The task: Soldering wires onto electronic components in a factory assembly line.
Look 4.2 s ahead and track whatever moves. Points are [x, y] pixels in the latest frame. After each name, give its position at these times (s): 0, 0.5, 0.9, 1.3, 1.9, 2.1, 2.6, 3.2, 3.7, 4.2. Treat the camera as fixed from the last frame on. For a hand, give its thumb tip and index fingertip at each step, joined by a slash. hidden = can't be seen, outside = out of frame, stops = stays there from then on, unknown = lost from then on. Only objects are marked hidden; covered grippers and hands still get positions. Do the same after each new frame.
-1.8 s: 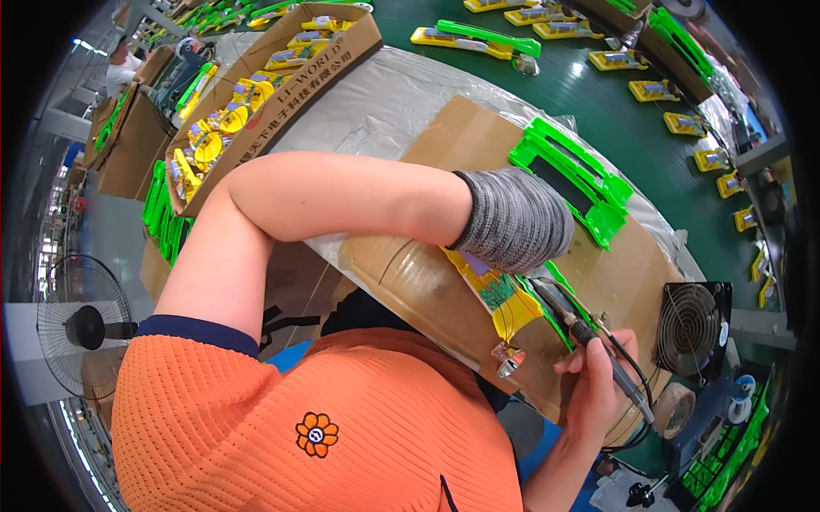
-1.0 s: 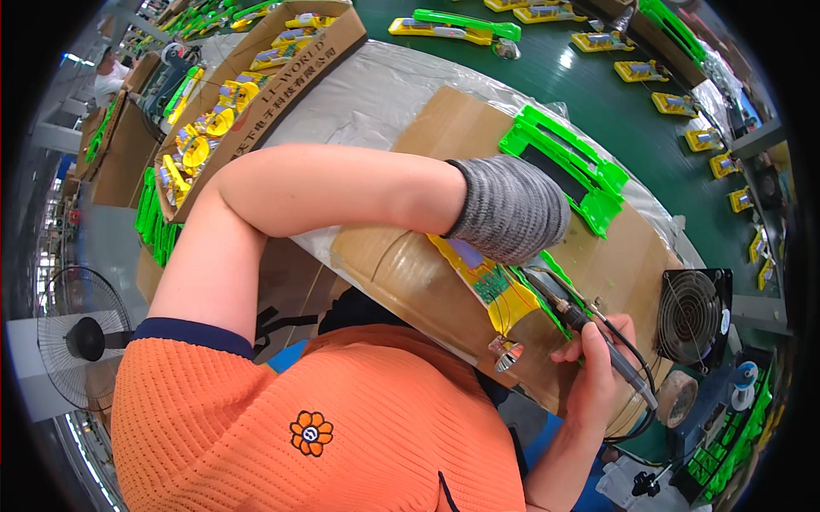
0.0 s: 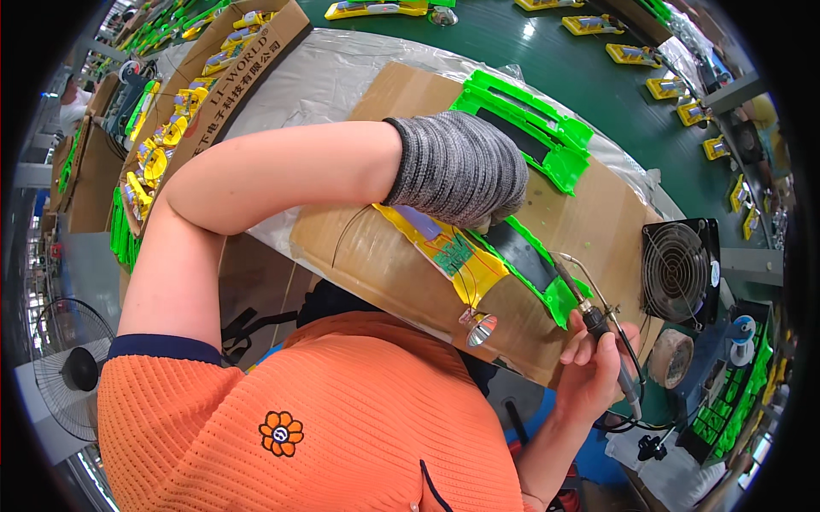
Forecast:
soldering iron: [596, 320] [627, 337] [616, 339] [612, 339] [607, 343] [596, 335] [577, 322] [599, 323] [601, 306] [594, 340]
yellow flashlight housing with circuit board: [447, 252] [447, 252] [447, 252] [459, 269] [485, 296] [497, 302] [497, 302] [497, 302] [497, 302] [464, 263]
left hand: [472, 222]/[476, 214] [529, 265]/[541, 263] [516, 276]/[531, 270] [488, 245]/[516, 236] [508, 269]/[516, 259] [508, 265]/[512, 256] [504, 263]/[504, 252] [505, 261]/[503, 250] [500, 250]/[504, 238] [397, 223]/[419, 220]
right hand: [609, 336]/[611, 327] [635, 357]/[630, 352] [629, 357]/[623, 353] [623, 358]/[619, 352] [621, 357]/[619, 348] [612, 347]/[615, 342] [588, 332]/[597, 330] [608, 339]/[607, 330] [618, 325]/[613, 319] [609, 354]/[601, 359]

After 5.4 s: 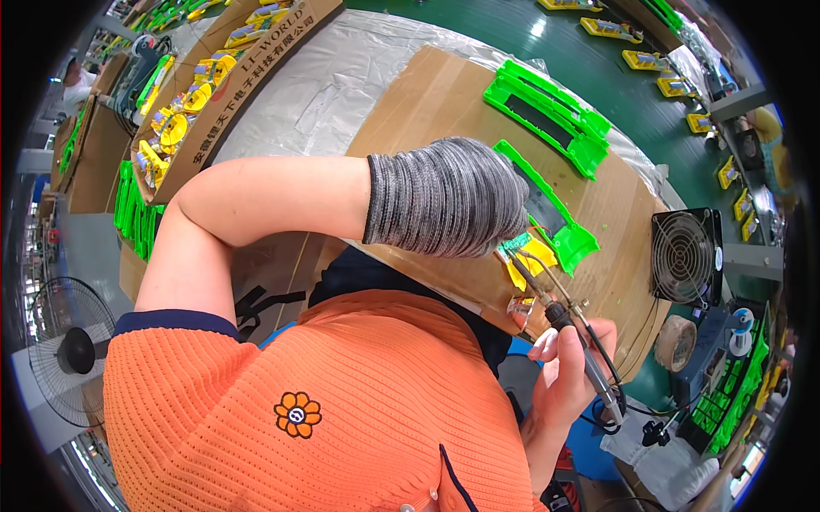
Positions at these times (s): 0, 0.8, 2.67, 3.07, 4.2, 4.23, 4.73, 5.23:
soldering iron: [559, 316] [560, 312] [633, 300] [632, 302] [634, 313] [634, 313] [638, 312] [641, 325]
yellow flashlight housing with circuit board: [515, 250] [515, 250] [515, 250] [541, 255] [500, 6] stops
green cover with solar panel: [545, 209] [545, 209] [546, 215] [536, 227] outside stops
yellow flashlight housing with circuit board: hidden hidden hidden outside outside outside outside [493, 227]
left hand: [483, 236]/[481, 226] [484, 233]/[486, 221] [510, 185]/[532, 177] [456, 210]/[536, 188] outside outside outside [439, 216]/[486, 194]
right hand: [568, 329]/[581, 327] [570, 325]/[582, 324] [641, 316]/[637, 318] [641, 316]/[639, 318] [643, 326]/[637, 328] [642, 326]/[638, 328] [644, 324]/[638, 329] [651, 338]/[643, 341]

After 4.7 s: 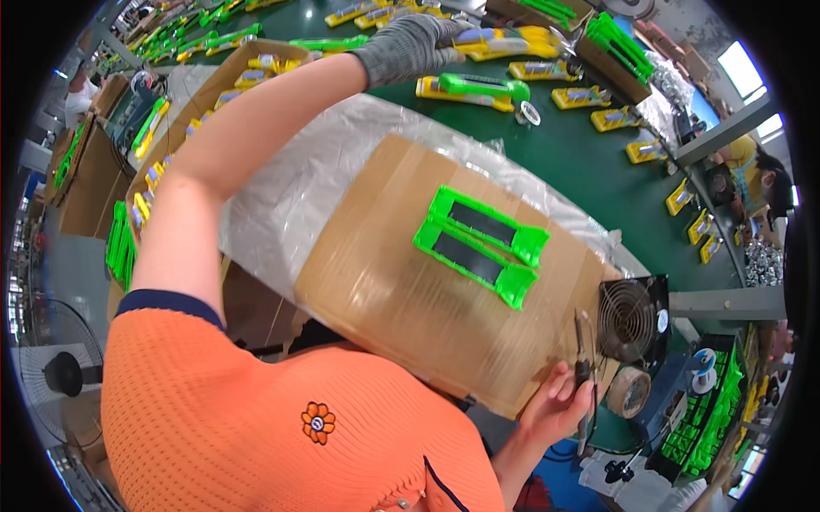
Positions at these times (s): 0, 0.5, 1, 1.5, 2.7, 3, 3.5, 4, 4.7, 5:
soldering iron: [583, 371] [582, 385] [521, 370] [505, 361] [571, 363] [572, 359] [553, 309] [543, 351] [531, 345] [536, 346]
green cover with solar panel: [469, 259] [469, 259] [469, 259] [469, 259] [469, 259] [520, 269] [486, 262] [512, 327] stops
yellow flashlight housing with circuit board: [504, 45] [451, 300] [469, 339] stops
left hand: [455, 59]/[468, 33] [396, 300]/[433, 285] [429, 318]/[435, 310] [428, 312]/[431, 303] [463, 309]/[463, 296] [483, 301]/[483, 297] [443, 253]/[451, 244] [465, 289]/[464, 287] [458, 293]/[460, 286] [459, 294]/[460, 287]
right hand: [588, 382]/[583, 386] [591, 396]/[585, 398] [539, 378]/[540, 374] [520, 366]/[528, 363] [584, 376]/[579, 374] [586, 372]/[584, 367] [567, 320]/[566, 320] [557, 358]/[563, 356] [543, 351]/[550, 350] [548, 352]/[554, 350]

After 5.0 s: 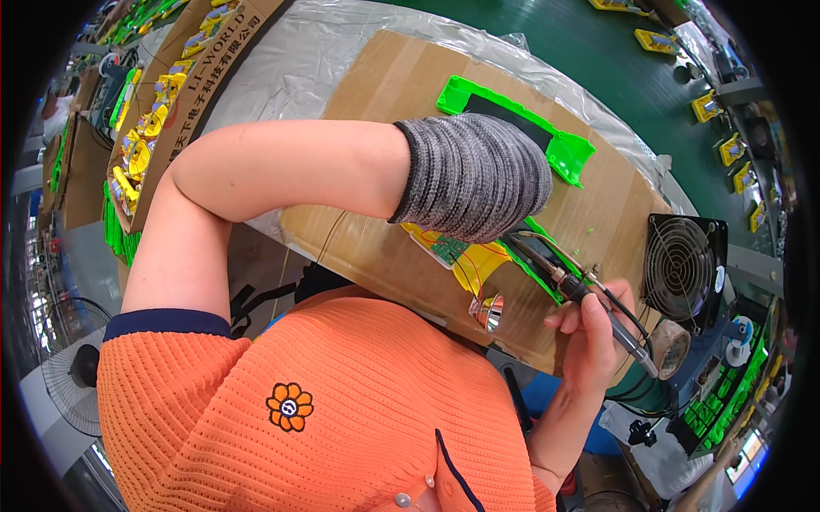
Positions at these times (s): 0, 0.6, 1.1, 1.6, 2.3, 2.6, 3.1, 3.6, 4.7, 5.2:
soldering iron: [574, 288] [603, 311] [593, 307] [596, 330] [588, 323] [588, 326] [612, 322] [613, 299] [613, 321] [570, 329]
yellow flashlight housing with circuit board: [450, 248] [450, 248] [450, 248] [450, 248] [450, 248] [450, 248] [450, 248] [450, 248] [478, 234] [507, 252]
left hand: [479, 218]/[481, 208] [482, 212]/[486, 204] [498, 255]/[514, 245] [512, 260]/[517, 248] [513, 260]/[526, 253] [518, 261]/[529, 254] [530, 259]/[537, 248] [503, 228]/[508, 221] [380, 220]/[407, 221] [470, 250]/[473, 241]
right hand: [588, 297]/[595, 295] [611, 324]/[616, 314] [608, 328]/[606, 314] [607, 344]/[610, 340] [596, 334]/[605, 332] [596, 338]/[605, 336] [623, 342]/[619, 338] [624, 318]/[619, 315] [623, 337]/[620, 334] [587, 345]/[588, 337]

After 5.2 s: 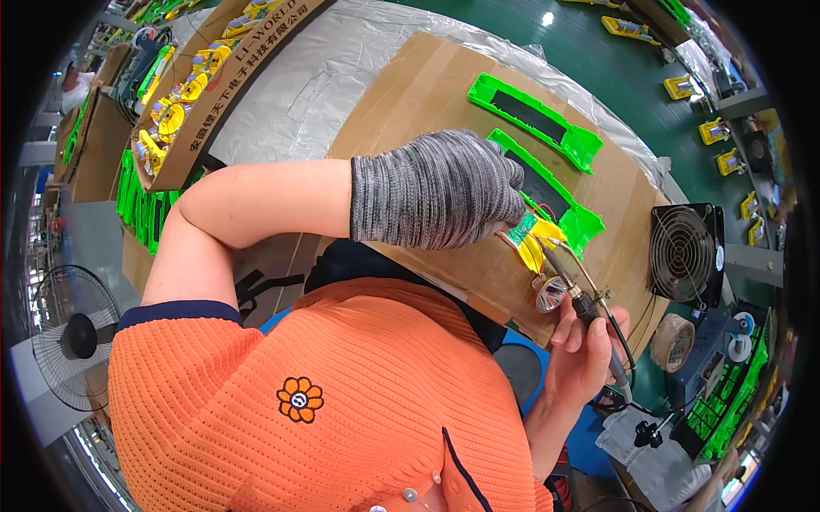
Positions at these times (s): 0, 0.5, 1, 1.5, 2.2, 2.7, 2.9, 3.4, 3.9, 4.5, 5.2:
soldering iron: [584, 307] [565, 301] [564, 298] [618, 295] [625, 301] [623, 310] [626, 316] [635, 315] [581, 287] [562, 258] [554, 253]
green cover with solar panel: [542, 189] [542, 189] [542, 189] [561, 204] [545, 123] outside stops
yellow flashlight housing with circuit board: [523, 232] [523, 232] [523, 232] [523, 232] [541, 168] outside stops
yellow flashlight housing with circuit board: hidden hidden hidden hidden outside outside outside [540, 84] [488, 196] stops
left hand: [494, 224]/[495, 218] [495, 220]/[486, 210] [498, 223]/[491, 209] [519, 220]/[524, 206] [474, 145]/[539, 115] outside outside [457, 85]/[509, 63] [481, 190]/[491, 181] [476, 190]/[480, 176] [470, 190]/[480, 176]
right hand: [601, 321]/[602, 315] [579, 312]/[585, 312] [575, 308]/[584, 306] [629, 309]/[628, 309] [631, 320]/[620, 322] [623, 329]/[620, 329] [623, 334]/[620, 325] [642, 327]/[635, 332] [594, 301]/[597, 296] [578, 268]/[589, 268] [569, 264]/[581, 264]

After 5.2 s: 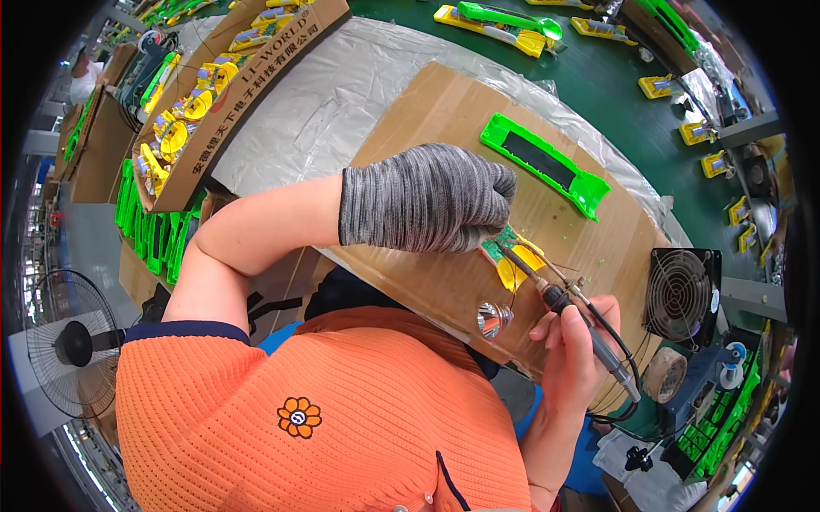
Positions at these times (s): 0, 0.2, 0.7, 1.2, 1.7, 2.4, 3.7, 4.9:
soldering iron: [556, 300] [571, 307] [631, 341] [631, 317] [602, 309] [584, 299] [613, 323] [616, 341]
green cover with solar panel: [541, 163] [541, 163] [555, 174] [583, 252] [556, 273] stops
left hand: [478, 236]/[489, 222] [478, 235]/[489, 221] [518, 166]/[529, 160] [562, 263]/[584, 260] [537, 224]/[540, 220] [520, 224]/[514, 218] [542, 281]/[551, 274] [525, 267]/[536, 259]
right hand: [570, 311]/[581, 311] [583, 318]/[592, 315] [639, 358]/[635, 361] [642, 332]/[643, 328] [615, 320]/[621, 318] [598, 306]/[604, 304] [624, 340]/[618, 335] [621, 355]/[622, 350]

